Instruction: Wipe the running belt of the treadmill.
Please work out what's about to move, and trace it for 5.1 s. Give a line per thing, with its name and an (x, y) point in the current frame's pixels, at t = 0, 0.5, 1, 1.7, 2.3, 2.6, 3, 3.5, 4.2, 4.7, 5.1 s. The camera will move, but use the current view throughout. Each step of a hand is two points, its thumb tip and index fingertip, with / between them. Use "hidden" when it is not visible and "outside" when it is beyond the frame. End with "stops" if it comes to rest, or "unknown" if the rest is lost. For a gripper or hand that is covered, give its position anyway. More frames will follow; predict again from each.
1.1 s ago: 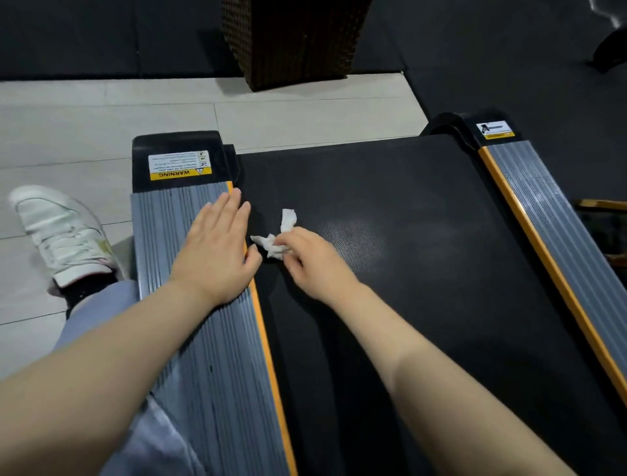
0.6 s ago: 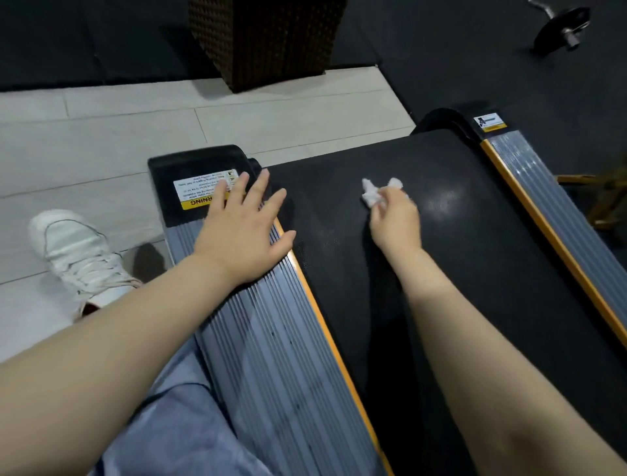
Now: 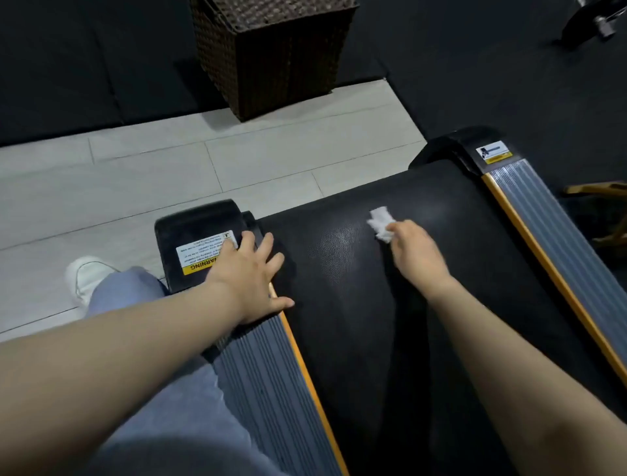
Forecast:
white wet wipe: (381, 223) (370, 231) (479, 192) (436, 180) (316, 210) (447, 169) (259, 215) (428, 157) (317, 197) (388, 175) (296, 244)
left hand: (294, 297)/(280, 246) (301, 248)/(277, 224) (279, 250)/(275, 233) (257, 251)/(266, 221) (262, 247)/(261, 216) (256, 235)/(251, 212) (248, 228)/(226, 208) (251, 229)/(232, 210) (248, 230)/(231, 212) (251, 228)/(234, 210) (251, 245)/(236, 213)
right hand: (396, 237)/(390, 235) (376, 249)/(367, 238) (485, 201)/(485, 196) (446, 194)/(444, 189) (336, 218)/(327, 216) (449, 176)/(449, 181) (259, 219)/(252, 220) (425, 160)/(438, 161) (316, 195)/(318, 201) (396, 199)/(386, 187) (312, 272)/(297, 259)

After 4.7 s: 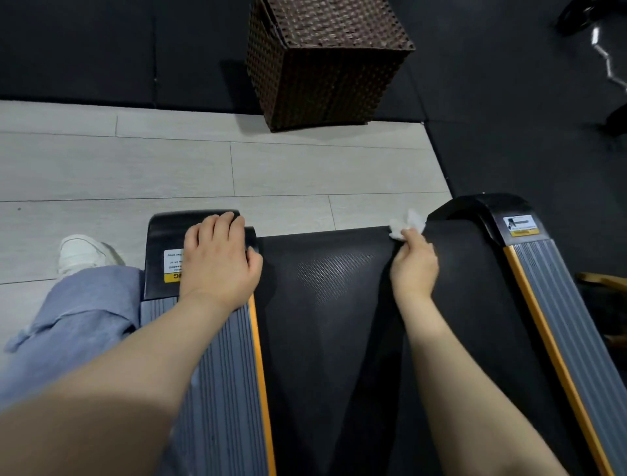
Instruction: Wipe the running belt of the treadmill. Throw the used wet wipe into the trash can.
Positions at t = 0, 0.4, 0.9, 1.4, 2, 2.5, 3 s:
white wet wipe: (407, 225) (292, 277) (238, 303) (126, 160) hidden hidden hidden
left hand: (248, 249)/(235, 225) (243, 268)/(237, 229) (181, 332)/(185, 273) (92, 127)/(130, 141) unknown
right hand: (410, 252)/(401, 237) (302, 311)/(289, 293) (269, 310)/(250, 297) (169, 167)/(157, 155) unknown

